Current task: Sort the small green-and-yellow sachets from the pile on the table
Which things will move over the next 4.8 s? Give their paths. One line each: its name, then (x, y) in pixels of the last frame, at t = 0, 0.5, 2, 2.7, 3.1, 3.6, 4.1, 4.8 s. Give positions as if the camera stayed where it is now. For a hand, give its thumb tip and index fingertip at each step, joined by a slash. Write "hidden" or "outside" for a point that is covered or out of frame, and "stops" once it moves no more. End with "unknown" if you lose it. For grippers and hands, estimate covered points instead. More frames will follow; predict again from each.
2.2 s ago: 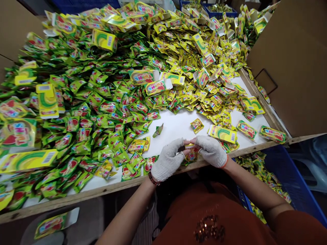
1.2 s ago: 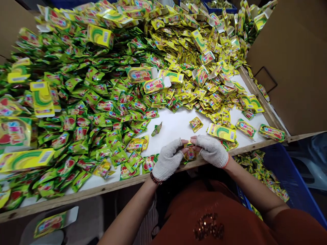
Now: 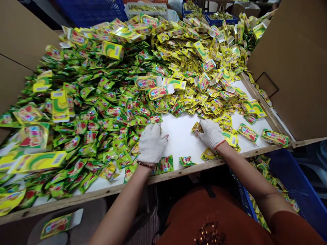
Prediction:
small bunch of yellow sachets: (197, 129) (192, 137) (193, 134) (193, 140) (193, 135) (193, 137) (195, 134) (198, 131)
left hand: (166, 135)/(164, 130) (173, 124)/(174, 120) (187, 134)/(187, 135) (193, 134)/(191, 140) (189, 132)/(188, 133) (186, 130)/(187, 131) (198, 141)/(197, 132) (199, 143)/(195, 135)
right hand: (197, 133)/(200, 127) (192, 137)/(193, 138) (195, 131)/(196, 132) (194, 141)/(194, 139) (193, 135)/(196, 129) (192, 139)/(196, 139) (194, 132)/(193, 133) (197, 125)/(199, 129)

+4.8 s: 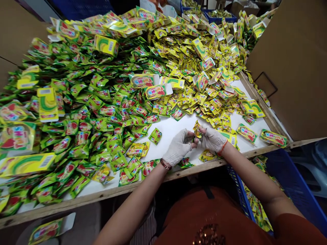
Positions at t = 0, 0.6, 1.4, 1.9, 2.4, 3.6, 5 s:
small yellow-green carton: (228, 139) (228, 139) (232, 141) (207, 130) (202, 131) (204, 138) (204, 138)
small bunch of yellow sachets: (197, 131) (192, 141) (248, 132) (250, 137) (223, 132) (216, 136) hidden
left hand: (198, 144)/(193, 136) (192, 140)/(191, 133) (225, 144)/(227, 138) (203, 132)/(192, 112) (204, 135)/(201, 127) (202, 143)/(203, 131) (204, 142)/(205, 132)
right hand: (196, 126)/(198, 130) (191, 140)/(194, 140) (248, 128)/(248, 127) (248, 133)/(246, 130) (221, 128)/(221, 125) (213, 133)/(215, 136) (211, 141)/(212, 146)

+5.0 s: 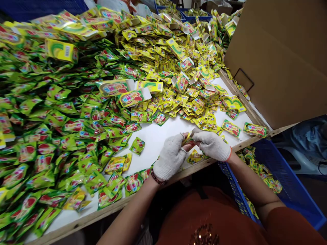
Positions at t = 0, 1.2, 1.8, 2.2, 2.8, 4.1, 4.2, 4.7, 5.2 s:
small yellow-green carton: (187, 141) (183, 157) (184, 158) (183, 157) hidden hidden hidden hidden hidden
small bunch of yellow sachets: hidden hidden hidden hidden (195, 153) (192, 143) (191, 143) (193, 144) (193, 146)
left hand: (189, 144)/(189, 135) (181, 152)/(173, 138) (182, 156)/(180, 143) (180, 152)/(182, 148) (192, 153)/(196, 145) (193, 142)/(193, 135) (191, 141)/(192, 138) (191, 140)/(190, 133) (192, 139)/(191, 139)
right hand: (196, 143)/(197, 148) (186, 148)/(185, 149) (186, 149)/(186, 152) (187, 150)/(183, 151) (212, 145)/(220, 151) (208, 140)/(206, 134) (210, 140)/(208, 139) (199, 145)/(197, 148) (196, 139)/(199, 142)

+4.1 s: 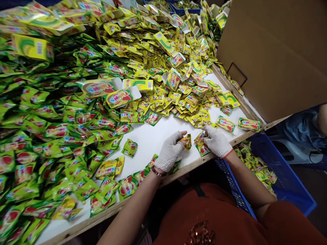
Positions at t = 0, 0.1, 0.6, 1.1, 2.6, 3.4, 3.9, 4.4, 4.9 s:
small bunch of yellow sachets: (186, 142) (185, 141) (188, 142) (188, 144) (186, 137) (225, 123) (225, 123) (237, 124) (236, 124)
green strawberry-print sachet: (203, 148) (203, 148) hidden hidden hidden hidden (194, 137) (193, 147) hidden
left hand: (187, 141)/(187, 133) (185, 140)/(186, 136) (185, 138)/(183, 132) (186, 137)/(185, 138) (187, 140)/(185, 136) (207, 147)/(210, 144) (195, 135)/(191, 129) (196, 139)/(196, 139) (215, 142)/(214, 140)
right hand: (203, 138)/(201, 132) (204, 137)/(203, 136) (194, 143)/(192, 146) (190, 137)/(193, 141) (187, 141)/(194, 141) (220, 125)/(220, 122) (221, 125)/(220, 122) (239, 119)/(237, 120) (239, 119)/(236, 120)

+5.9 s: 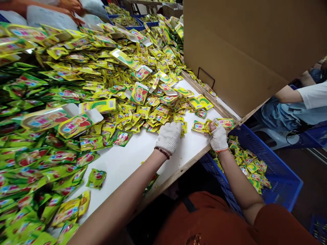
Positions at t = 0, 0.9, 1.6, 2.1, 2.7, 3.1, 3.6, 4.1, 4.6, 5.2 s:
green sachet: (96, 178) (96, 178) (96, 178) (100, 176) (110, 173) (127, 175) (126, 182) (131, 180) (116, 183) (126, 168)
small bunch of yellow sachets: (209, 127) (206, 127) (201, 133) (194, 138) (191, 147) (187, 148) (150, 184) (153, 176) (164, 168) (165, 162)
yellow sachet: (181, 127) (162, 150) stops
left hand: (177, 131)/(179, 128) (134, 171)/(132, 183) (143, 174)/(145, 175) (102, 178)/(99, 171) (103, 167)/(110, 166) (123, 167)/(128, 159) (115, 176)/(120, 166) (128, 175)/(129, 163) (114, 175)/(118, 181) (128, 162)/(128, 162)
right hand: (211, 121)/(211, 123) (206, 123)/(207, 124) (197, 130)/(199, 128) (193, 135)/(192, 134) (189, 144)/(189, 146) (186, 146)/(185, 146) (147, 182)/(147, 183) (148, 173)/(154, 172) (156, 165)/(161, 162) (158, 159)/(164, 156)

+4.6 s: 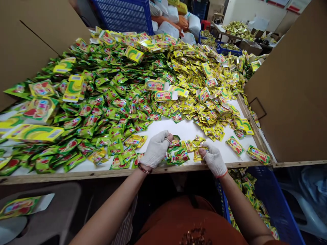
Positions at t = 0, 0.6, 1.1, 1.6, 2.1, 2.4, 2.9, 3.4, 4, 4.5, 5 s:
small yellow-green carton: (164, 96) (164, 96) (170, 94) (187, 139) (190, 144) (191, 147) (191, 147) (194, 150) (196, 153) stops
green sachet: (174, 142) (176, 138) (177, 133) hidden hidden hidden hidden hidden hidden hidden hidden
small bunch of yellow sachets: (199, 154) (202, 151) (205, 150) (201, 137) (198, 143) hidden hidden hidden hidden hidden hidden
left hand: (173, 136)/(171, 142) (176, 135)/(175, 135) (169, 100)/(167, 86) (185, 144)/(186, 134) (183, 148)/(186, 140) (182, 152)/(190, 140) (182, 152)/(190, 140) (194, 150)/(195, 142) (194, 151)/(195, 147) (193, 150)/(196, 144) (193, 143)/(191, 150)
right hand: (198, 147)/(197, 149) (201, 145)/(201, 147) (204, 145)/(203, 147) (201, 131)/(202, 135) (200, 139)/(201, 143) (197, 142)/(197, 146) (198, 147)/(200, 148) (198, 148)/(198, 153) (201, 147)/(200, 147) (198, 146)/(193, 145) (196, 145)/(197, 149)

